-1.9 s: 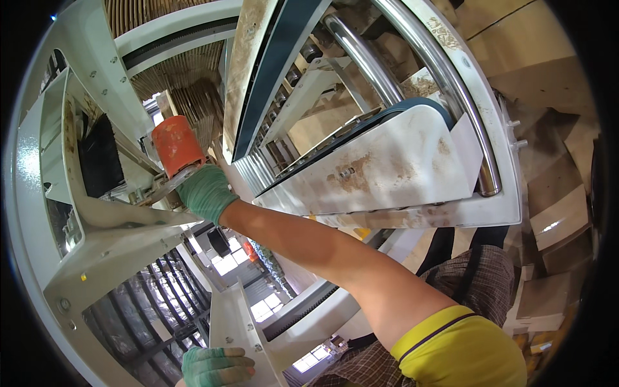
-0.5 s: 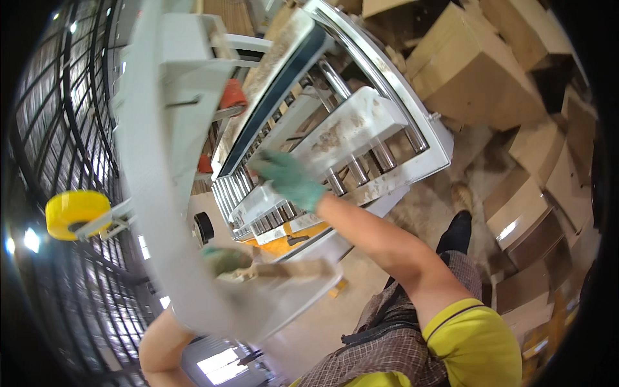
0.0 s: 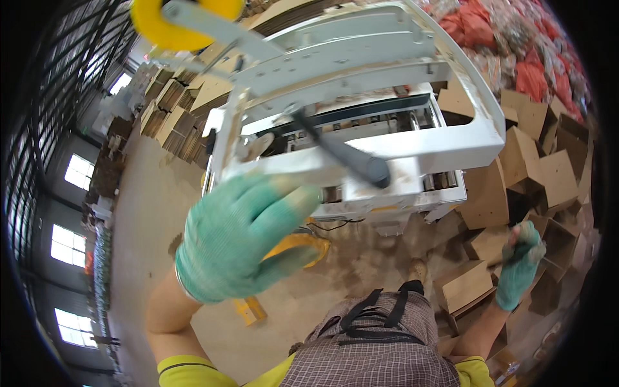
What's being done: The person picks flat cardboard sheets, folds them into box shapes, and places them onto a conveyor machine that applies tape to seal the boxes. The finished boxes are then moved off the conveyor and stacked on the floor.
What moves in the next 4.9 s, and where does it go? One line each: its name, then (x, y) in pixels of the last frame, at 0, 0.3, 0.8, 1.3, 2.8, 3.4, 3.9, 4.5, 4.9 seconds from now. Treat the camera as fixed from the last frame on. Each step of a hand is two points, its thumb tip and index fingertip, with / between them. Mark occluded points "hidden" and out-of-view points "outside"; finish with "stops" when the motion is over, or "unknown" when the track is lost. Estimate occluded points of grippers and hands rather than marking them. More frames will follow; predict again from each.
black utility knife: (503, 261) (234, 262) (223, 178) (222, 128) (219, 121) stops
brown cardboard box: hidden (220, 85) (220, 85) (220, 85) (220, 85) (224, 94) (189, 142) (202, 149) (203, 157)
left hand: (309, 251)/(312, 195) (243, 318)/(238, 305) (239, 324)/(235, 318) (206, 286)/(209, 281) (210, 113)/(216, 100) (210, 93)/(210, 91) (157, 156)/(161, 150) (183, 149)/(184, 146) (170, 169)/(175, 162)
right hand: (531, 244)/(509, 230) (242, 284)/(237, 269) (204, 142)/(193, 135) (206, 138)/(207, 125) (218, 111)/(223, 115) (223, 125)/(226, 128) (186, 140)/(199, 134) (184, 160)/(188, 157) (195, 141)/(198, 138)

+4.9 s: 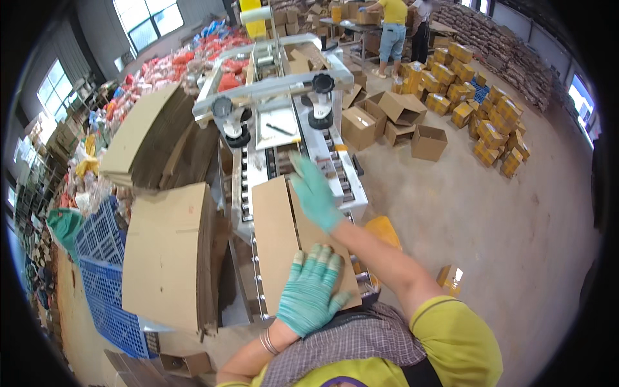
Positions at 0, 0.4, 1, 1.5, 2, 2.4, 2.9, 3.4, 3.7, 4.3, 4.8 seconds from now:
black utility knife: (280, 130) (280, 130) (280, 130) (280, 130) (280, 130) (280, 130) (280, 130) (280, 130) (280, 130) (298, 132) (313, 134)
brown cardboard box: (300, 242) (296, 184) (281, 77) stops
brown cardboard box: (166, 256) (166, 256) (180, 244) (274, 198) (269, 244) (280, 253) (277, 240) (276, 239) (270, 222) (292, 202) (301, 191)
left hand: (340, 287)/(327, 250) (272, 201)/(262, 184) (159, 294)/(150, 294) (347, 310)/(347, 257) (276, 316)/(257, 310) (297, 275)/(285, 276) (262, 275)/(241, 244) (255, 256)/(225, 226) (274, 259)/(246, 213) (303, 256)/(288, 222) (303, 246)/(294, 220)
right hand: (290, 187)/(290, 164) (314, 204)/(320, 182) (238, 246)/(238, 247) (286, 202)/(279, 173) (308, 164)/(299, 134) (319, 213)/(309, 210) (270, 193)/(269, 166) (275, 229)/(280, 192) (282, 217)/(278, 196) (266, 127)/(266, 128) (320, 135)/(312, 138)

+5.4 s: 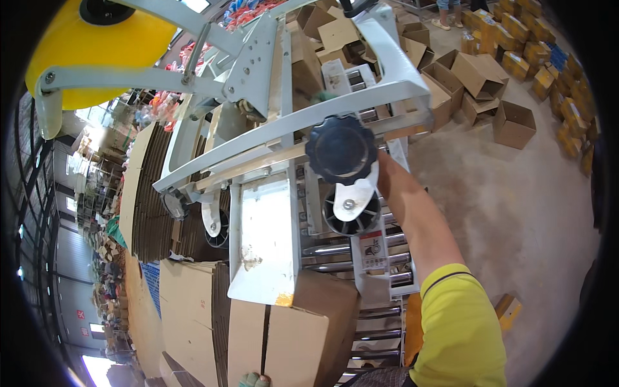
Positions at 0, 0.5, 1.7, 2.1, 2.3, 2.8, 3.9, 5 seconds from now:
black utility knife: hidden hidden (390, 253) (397, 243) (392, 246) (389, 274) (258, 251) (250, 257)
brown cardboard box: (285, 334) (288, 333) (310, 311) (318, 308) (316, 308) (320, 310) (289, 281) hidden
brown cardboard box: (189, 319) (189, 319) hidden hidden hidden hidden (192, 318) (244, 319)
left hand: outside/(283, 385) outside/(279, 380) outside/(278, 364) outside/(285, 369) outside/(284, 372) outside/(287, 375) (196, 334)/(187, 324) (200, 377)/(187, 359)
right hand: (351, 127)/(349, 130) (348, 131)/(346, 130) (394, 265)/(390, 252) (408, 261)/(404, 247) (402, 269)/(397, 244) (392, 274)/(390, 265) (258, 250)/(271, 237) (307, 331)/(314, 314)

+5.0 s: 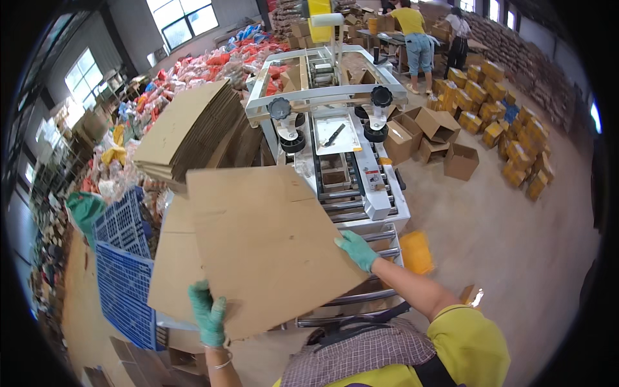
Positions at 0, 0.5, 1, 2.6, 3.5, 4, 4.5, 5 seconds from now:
brown cardboard box: (266, 247) (332, 209) (329, 236) (340, 161) hidden hidden hidden hidden
brown cardboard box: (176, 261) (176, 261) (176, 261) (218, 247) (350, 229) (317, 251) (342, 200) (340, 170)
brown cardboard box: hidden hidden hidden hidden (230, 253) (230, 253) (230, 253) (209, 251)
left hand: (219, 299)/(201, 280) (388, 323)/(390, 269) (342, 304)/(317, 292) (179, 281)/(168, 283) (364, 301)/(352, 277) (310, 265)/(284, 233) (365, 233)/(361, 209) (174, 275)/(162, 282)
right hand: (332, 244)/(332, 237) (332, 209)/(331, 172) (387, 170)/(375, 156) (269, 264)/(272, 266) (380, 170)/(375, 133) (312, 204)/(306, 177) (367, 231)/(372, 207) (289, 266)/(289, 265)

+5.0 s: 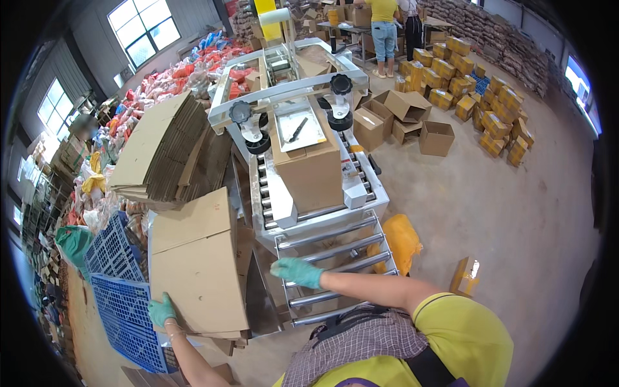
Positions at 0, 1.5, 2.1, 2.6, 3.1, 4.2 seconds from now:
brown cardboard box: (195, 266) (311, 231) (298, 244) (311, 195) (309, 161) hidden
brown cardboard box: hidden (190, 278) (190, 278) (190, 278) (196, 274) (318, 224)
left hand: (167, 295)/(157, 304) (332, 282)/(307, 278) (280, 266)/(247, 232) (334, 213)/(323, 195) (166, 301)/(153, 310) (350, 298)/(338, 267)
right hand: (273, 268)/(274, 267) (349, 165)/(344, 168) (282, 194)/(275, 165) (335, 213)/(336, 193) (287, 269)/(286, 268) (329, 180)/(329, 134)

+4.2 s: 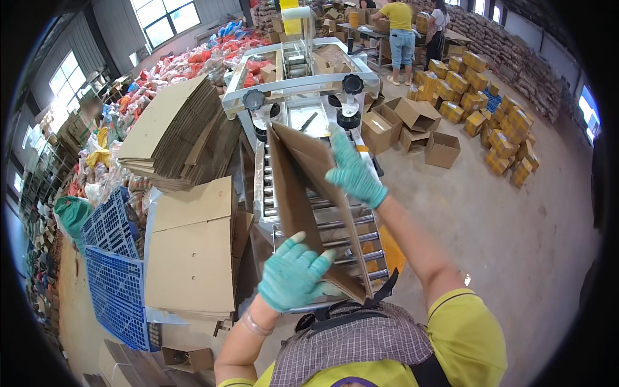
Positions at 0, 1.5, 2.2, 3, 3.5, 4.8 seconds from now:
brown cardboard box: (317, 208) (319, 214) (312, 160) hidden hidden hidden
brown cardboard box: (191, 250) (191, 250) (193, 252) (316, 210) (331, 211) (314, 173)
left hand: (340, 285)/(332, 254) (339, 235)/(332, 207) (159, 285)/(148, 292) (352, 293)/(363, 245) (347, 288)/(340, 261) (228, 234)/(217, 223)
right hand: (332, 171)/(337, 128) (348, 209)/(350, 181) (273, 247)/(275, 239) (322, 206)/(320, 174) (352, 158)/(340, 125) (346, 211)/(350, 191)

